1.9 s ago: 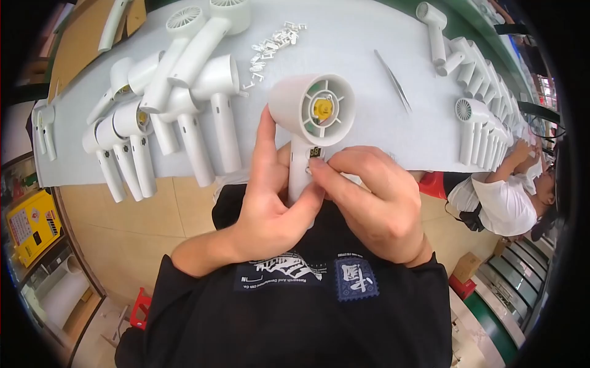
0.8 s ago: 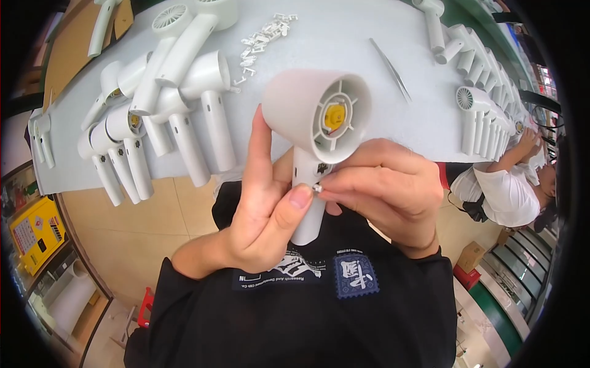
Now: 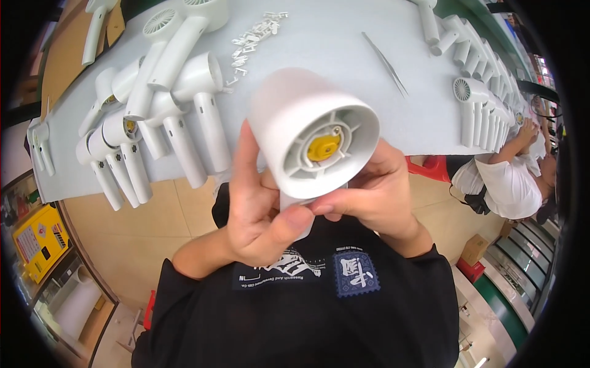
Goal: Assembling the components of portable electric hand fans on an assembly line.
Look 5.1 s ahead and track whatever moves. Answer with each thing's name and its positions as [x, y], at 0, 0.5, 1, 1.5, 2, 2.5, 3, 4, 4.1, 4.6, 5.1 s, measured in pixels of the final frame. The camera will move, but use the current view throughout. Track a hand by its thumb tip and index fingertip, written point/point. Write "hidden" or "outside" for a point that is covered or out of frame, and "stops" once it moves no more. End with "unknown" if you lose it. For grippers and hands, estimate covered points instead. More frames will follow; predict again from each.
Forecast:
white hand fan body: [307, 170] [292, 133] [72, 34] [89, 25] [74, 29] stops
white hand fan body: [467, 108] [467, 108] [467, 108] [467, 108] [459, 98] [342, 75] [209, 143] [193, 103] [196, 97] [217, 107] [250, 132]
small white plastic button: [309, 204] [298, 154] hidden hidden hidden hidden hidden hidden hidden hidden hidden
small white plastic button: hidden hidden hidden hidden hidden hidden hidden [296, 78] [296, 103] [311, 115] [275, 159]
left hand: [304, 218]/[267, 113] [298, 163]/[248, 97] [96, 47]/[66, 42] [100, 27]/[83, 20] [86, 36]/[73, 21] [327, 92]/[320, 78] [219, 136]/[221, 121] [249, 106]/[232, 86] [273, 109]/[238, 78] [285, 136]/[260, 95] [301, 177]/[276, 88]
right hand: [311, 203]/[322, 171] [306, 159]/[305, 135] [427, 113]/[426, 107] [433, 119]/[442, 113] [441, 107]/[451, 101] [328, 128]/[350, 94] [282, 24]/[289, 22] [304, 87]/[296, 65] [307, 116]/[296, 91] [328, 127]/[323, 104] [300, 170]/[294, 153]

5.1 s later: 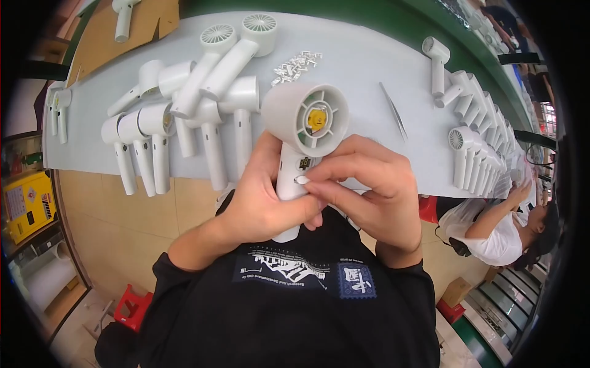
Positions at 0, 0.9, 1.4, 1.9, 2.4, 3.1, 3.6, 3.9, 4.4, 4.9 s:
white hand fan body: [298, 156] [300, 183] [295, 186] [306, 180] [313, 179] [328, 188] [327, 193] [319, 200] [330, 204] [322, 204]
small white plastic button: [302, 179] [303, 213] [307, 205] [309, 199] [319, 205] [324, 210] [327, 220] [323, 230] stops
left hand: [319, 197]/[309, 125] [299, 217]/[299, 128] [303, 215]/[297, 129] [306, 204]/[315, 159] [315, 210]/[338, 160] [321, 221]/[335, 180] [325, 230]/[336, 181] [326, 233]/[341, 185] [321, 234]/[340, 192] [325, 246]/[340, 185]
right hand: [319, 191]/[319, 177] [313, 221]/[317, 207] [309, 213]/[309, 204] [318, 207]/[316, 200] [331, 212]/[337, 201] [339, 212]/[349, 199] [340, 223]/[345, 204] [332, 231]/[335, 199] [332, 235]/[340, 225] [333, 235]/[343, 228]

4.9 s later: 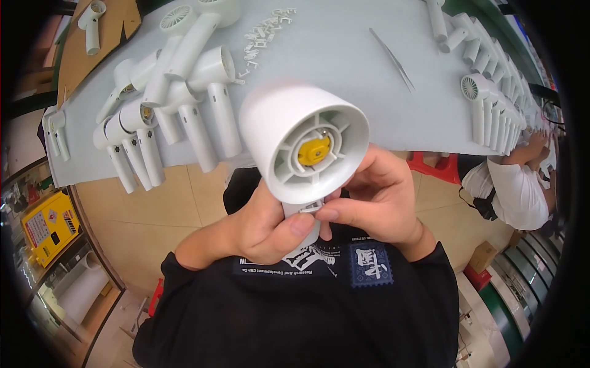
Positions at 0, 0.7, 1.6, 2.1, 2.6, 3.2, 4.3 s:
white hand fan body: [302, 175] [314, 179] [310, 184] [299, 169] [314, 125] [80, 37] [98, 15]
small white plastic button: [311, 208] [337, 221] [316, 215] [308, 196] hidden hidden hidden
left hand: [313, 226]/[331, 149] [315, 225]/[332, 153] [315, 230]/[330, 164] [310, 199]/[328, 155] [306, 136]/[311, 105] [90, 50]/[88, 49] [178, 43]/[175, 18]
right hand: [324, 211]/[335, 202] [337, 223]/[346, 204] [330, 216]/[337, 209] [320, 192]/[320, 167] [319, 144]/[316, 133] [446, 86]/[447, 85] [383, 71]/[393, 61]

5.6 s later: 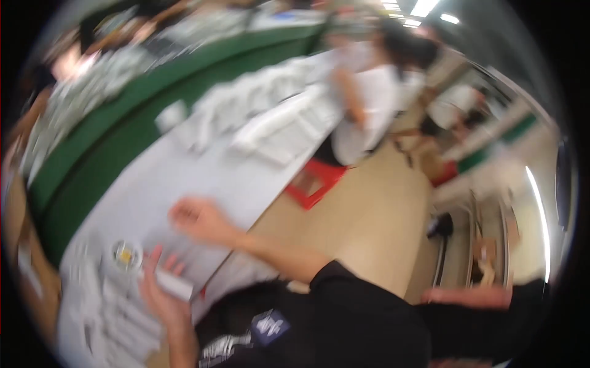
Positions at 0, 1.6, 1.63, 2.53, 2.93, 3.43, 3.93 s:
white hand fan body: [149, 270] [156, 296] [157, 295] [172, 291] [177, 291] [179, 300] [180, 309]
small white plastic button: hidden [156, 310] [156, 314] [161, 315] [159, 319] [172, 324] [178, 330]
left hand: [145, 265]/[149, 252] [167, 313]/[149, 286] [169, 314]/[151, 287] [178, 316]/[161, 293] [183, 317]/[164, 295] [192, 322]/[167, 299] [193, 327]/[165, 300]
right hand: [177, 223]/[173, 218] [165, 308]/[154, 305] [165, 309]/[153, 307] [170, 312]/[153, 310] [168, 314]/[158, 316] [174, 325]/[174, 312] [177, 325]/[177, 316]

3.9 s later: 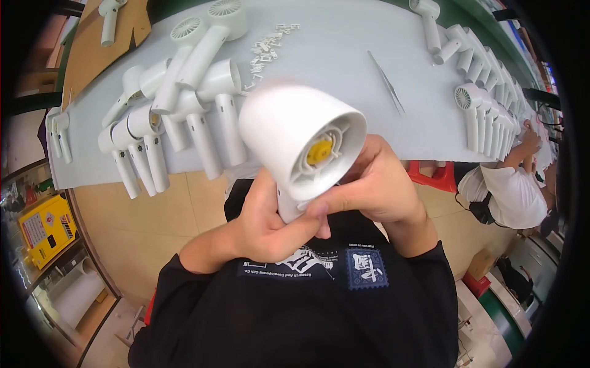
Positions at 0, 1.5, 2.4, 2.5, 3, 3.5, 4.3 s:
white hand fan body: [300, 167] [293, 172] [286, 182] [280, 182] [110, 15] [119, 9] [124, 2]
white hand fan body: [470, 113] [470, 113] [470, 113] [470, 113] [470, 113] [457, 104] [258, 104]
left hand: [315, 210]/[316, 150] [301, 248]/[319, 122] [308, 219]/[319, 145] [305, 208]/[317, 147] [129, 31]/[117, 25] [134, 15]/[121, 26] [254, 96]/[253, 84]
right hand: [313, 199]/[323, 186] [322, 208]/[322, 195] [308, 202]/[300, 186] [305, 196]/[296, 183] [420, 112]/[423, 106] [449, 115]/[457, 115] [344, 119]/[340, 114]

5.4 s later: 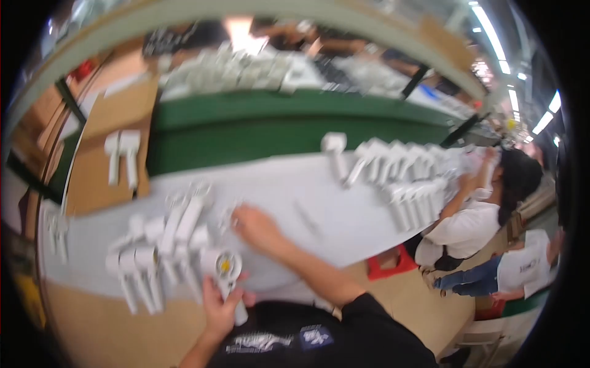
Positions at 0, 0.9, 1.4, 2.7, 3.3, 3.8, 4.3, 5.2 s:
white hand fan body: [227, 282] [255, 271] [257, 270] [240, 248] [255, 245] [254, 247] [264, 250] [270, 268]
small white plastic button: hidden hidden hidden hidden [263, 258] [287, 257] [282, 268] [278, 283]
left hand: [240, 288]/[226, 270] [269, 277]/[252, 255] [276, 282]/[249, 250] [250, 254]/[239, 231] [267, 271]/[248, 223] [265, 274]/[248, 224] [270, 275]/[257, 227] [278, 292]/[261, 240]
right hand: [237, 226]/[237, 217] [275, 285]/[274, 276] [284, 285]/[280, 279] [279, 269]/[280, 259] [269, 263]/[267, 257] [285, 265]/[286, 253] [275, 279]/[291, 269] [277, 286]/[279, 265]

